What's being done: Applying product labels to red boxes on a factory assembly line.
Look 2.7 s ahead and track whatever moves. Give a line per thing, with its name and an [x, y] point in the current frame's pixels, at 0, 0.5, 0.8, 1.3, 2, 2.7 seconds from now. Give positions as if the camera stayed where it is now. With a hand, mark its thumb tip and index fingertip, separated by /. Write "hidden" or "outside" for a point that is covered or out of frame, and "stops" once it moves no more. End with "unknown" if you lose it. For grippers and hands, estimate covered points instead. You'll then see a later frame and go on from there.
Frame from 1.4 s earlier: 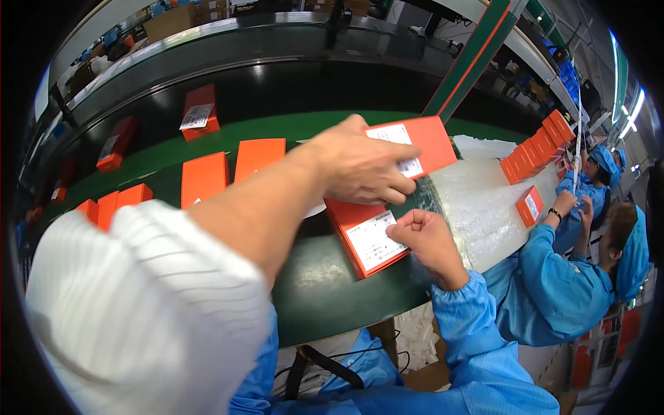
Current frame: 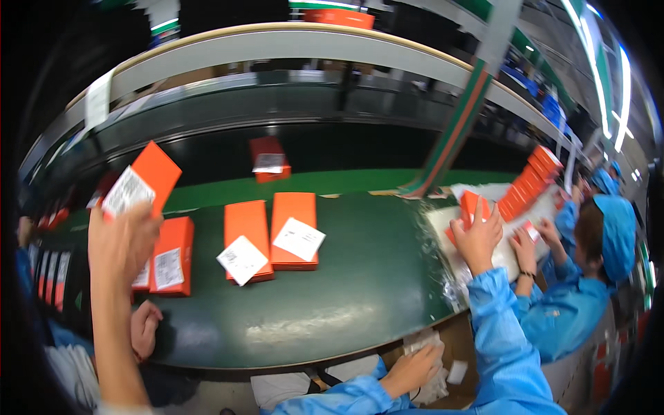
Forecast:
red box: [269, 159] [276, 153] [304, 153] [365, 257] [371, 258] [371, 258]
white barcode label: [269, 163] [276, 161] [318, 155] [381, 276] [376, 328] [355, 353]
left hand: [437, 366]/[440, 347] [322, 352]/[323, 347] [321, 351]/[321, 346] [312, 338]/[311, 334] [342, 313]/[358, 315] [359, 335]/[360, 329]
right hand: [458, 220]/[481, 198] [261, 177]/[283, 170] [312, 166]/[315, 155] [377, 283]/[400, 261] [386, 316]/[377, 311] [362, 337]/[355, 322]

